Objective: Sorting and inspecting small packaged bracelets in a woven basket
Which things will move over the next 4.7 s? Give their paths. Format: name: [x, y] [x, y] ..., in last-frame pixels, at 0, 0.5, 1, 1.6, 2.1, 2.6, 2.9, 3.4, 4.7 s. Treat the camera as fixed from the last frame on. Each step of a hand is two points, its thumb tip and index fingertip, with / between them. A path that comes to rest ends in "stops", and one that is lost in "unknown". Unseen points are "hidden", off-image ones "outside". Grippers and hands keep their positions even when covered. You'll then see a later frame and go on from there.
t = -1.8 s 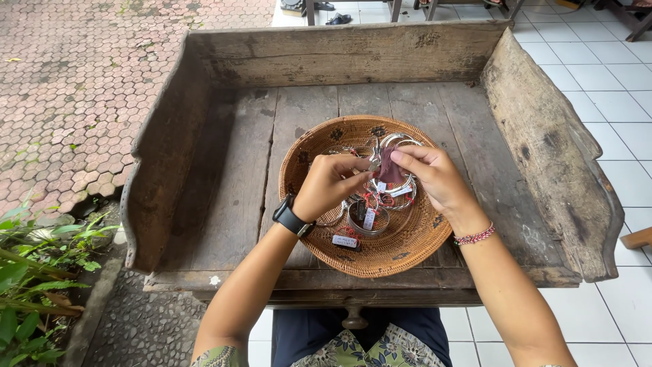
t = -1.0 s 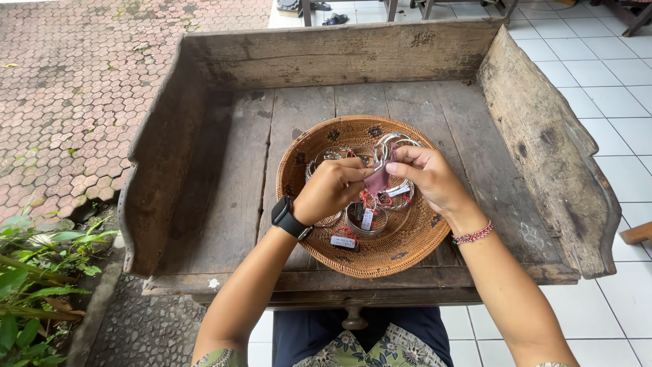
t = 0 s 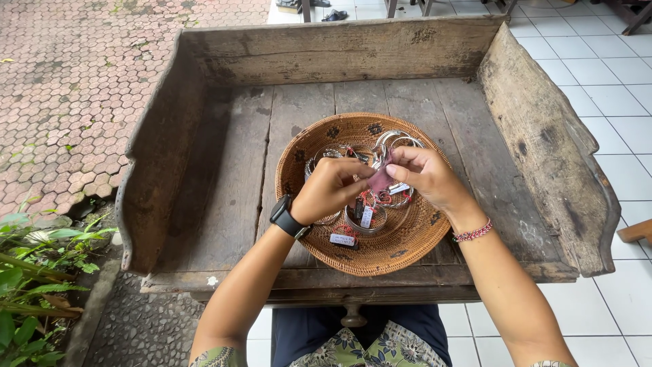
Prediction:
mauve polishing cloth: [381, 179] [378, 156] [388, 154] [397, 141] [379, 140] [377, 148] [394, 141] [379, 155] [386, 152]
ornate silver jewelry piece: [376, 165] [379, 174] [378, 171] [368, 154] [366, 160] stops
left hand: [371, 180]/[379, 176] [373, 180]/[375, 181] [375, 179]/[381, 177] [365, 168]/[371, 173] [367, 170]/[368, 176] [368, 169]/[369, 178] [364, 172]/[365, 181] [365, 172]/[367, 179] [361, 165]/[359, 180]
right hand: [381, 171]/[378, 172] [389, 159]/[381, 160] [383, 165]/[378, 166] [397, 145]/[383, 138] [393, 167]/[385, 167] [378, 165]/[373, 157] [390, 149]/[392, 150] [383, 168]/[382, 164] [388, 158]/[397, 162]

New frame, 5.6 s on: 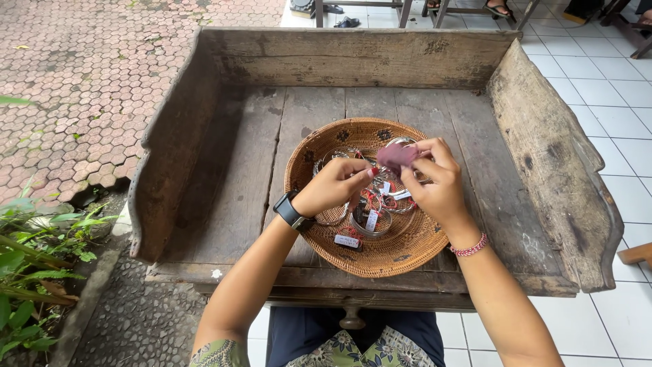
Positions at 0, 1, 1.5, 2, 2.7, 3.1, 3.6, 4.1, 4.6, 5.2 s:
mauve polishing cloth: [395, 156] [380, 180] [394, 198] [389, 198] [389, 193] [389, 194] [393, 195] [395, 201] [393, 196] [390, 195]
ornate silver jewelry piece: [374, 167] [370, 164] [377, 185] [377, 185] [373, 188] [372, 185] [374, 181] hidden hidden [373, 186]
left hand: [371, 172]/[369, 189] [369, 171]/[370, 187] [374, 174]/[372, 192] [375, 176]/[378, 191] [376, 175]/[379, 187] [376, 176]/[382, 180] [375, 177]/[376, 184] [375, 181]/[377, 194] stops
right hand: [408, 163]/[404, 164] [384, 175]/[387, 167] [387, 186]/[379, 193] [384, 184]/[382, 192] [384, 185]/[381, 192] [386, 184]/[382, 192] [385, 184]/[384, 195] [382, 185]/[390, 195] [382, 189]/[388, 202] [382, 186]/[379, 196]

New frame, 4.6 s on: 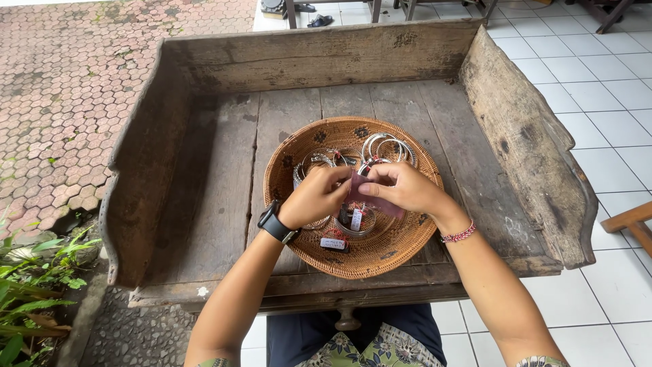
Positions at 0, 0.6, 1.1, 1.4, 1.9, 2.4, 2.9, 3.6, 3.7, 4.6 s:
mauve polishing cloth: [371, 195] [367, 194] [373, 194] [374, 194] [375, 193] [375, 189] [381, 184] [389, 180] stops
ornate silver jewelry piece: hidden [350, 187] [355, 187] [355, 185] [356, 182] [353, 182] [366, 194] [369, 185] stops
left hand: [351, 180]/[356, 190] [352, 176]/[351, 191] [351, 174]/[351, 190] [355, 182]/[357, 196] [350, 173]/[351, 190] [356, 181]/[356, 198] [353, 174]/[355, 179] [357, 182]/[364, 179] [358, 181]/[365, 177] [355, 175]/[360, 170]
right hand: [359, 189]/[367, 201] [359, 186]/[357, 196] [367, 179]/[358, 185] [363, 188]/[373, 198] [372, 175]/[358, 178] [368, 180]/[374, 191] [373, 171]/[376, 180] [381, 158]/[382, 174] [381, 157]/[381, 175] [387, 155]/[380, 174]

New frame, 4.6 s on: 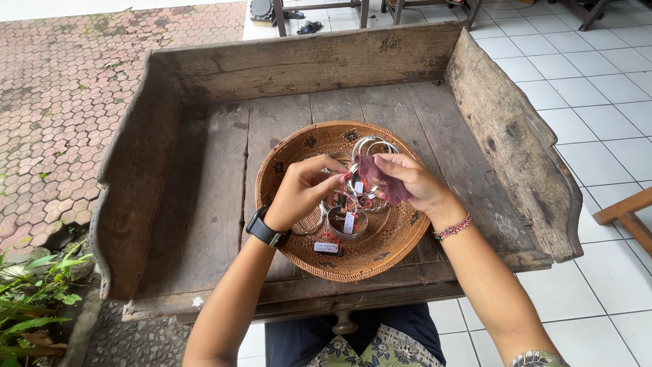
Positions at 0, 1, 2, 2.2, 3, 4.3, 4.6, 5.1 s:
mauve polishing cloth: [381, 179] [379, 177] [375, 175] [376, 174] [369, 174] [374, 175] [373, 175] [388, 165]
ornate silver jewelry piece: [358, 185] [354, 170] [348, 170] [340, 167] [343, 167] [339, 169] [349, 164] [359, 147]
left hand: [344, 179]/[349, 173] [336, 173]/[341, 176] [344, 174]/[346, 170] [342, 172]/[343, 170] [337, 168]/[329, 171] [334, 172]/[326, 152] [338, 177]/[340, 156] [336, 185]/[344, 185]
right hand: [375, 158]/[368, 176] [369, 156]/[359, 166] [352, 172]/[356, 182] [353, 168]/[356, 176] [354, 169]/[351, 168] [353, 169]/[350, 165] [354, 168]/[351, 168] [367, 154]/[368, 154]

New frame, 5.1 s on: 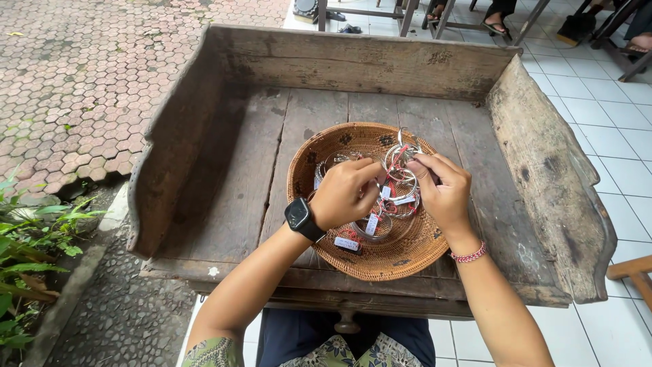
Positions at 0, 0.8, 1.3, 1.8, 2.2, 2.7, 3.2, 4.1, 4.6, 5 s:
mauve polishing cloth: [429, 174] [433, 174] [414, 182] [417, 181] [401, 193] [422, 181] [424, 166] [411, 170] [419, 184] [411, 174]
ornate silver jewelry piece: [403, 152] [406, 153] [389, 168] [392, 184] [383, 180] [387, 177] [389, 167] [381, 161] stops
left hand: [374, 184]/[381, 185] [373, 181]/[376, 184] [357, 173]/[364, 160] [384, 191]/[385, 200] [378, 173]/[379, 180] [384, 177]/[384, 184] [380, 176]/[378, 187] [377, 169]/[376, 180] stops
right hand: [411, 160]/[411, 160] [415, 157]/[413, 162] [397, 175]/[395, 178] [407, 170]/[403, 179] [381, 189]/[385, 197] [400, 175]/[396, 180] [416, 159]/[414, 147] [415, 157]/[409, 156] [414, 160]/[405, 151] [421, 159]/[408, 149]

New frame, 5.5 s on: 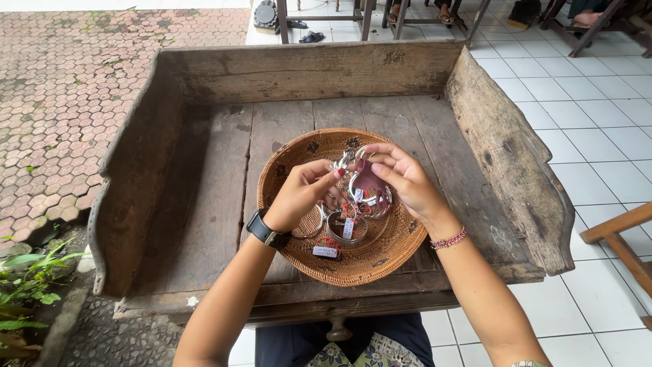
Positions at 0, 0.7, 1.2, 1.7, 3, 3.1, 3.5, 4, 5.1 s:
mauve polishing cloth: [370, 180] [368, 188] [357, 208] [354, 199] [350, 164] [349, 170] [354, 183] [350, 175] [361, 197]
ornate silver jewelry piece: [345, 162] [352, 173] [351, 172] [347, 169] [342, 175] [341, 177] [345, 178] [340, 174] [356, 182]
left hand: [342, 173]/[346, 177] [347, 183]/[349, 188] [345, 183]/[347, 188] [346, 176]/[346, 182] [344, 183]/[344, 193] [345, 184]/[344, 195] [346, 183]/[347, 193] [340, 176]/[343, 185] [349, 189]/[351, 200]
right hand: [373, 163]/[366, 144] [361, 185]/[362, 161] [357, 194]/[350, 187] [345, 201]/[361, 190] [377, 176]/[353, 174] [368, 175]/[354, 174] [352, 192]/[355, 178] [360, 190]/[353, 186] [355, 194]/[359, 202]

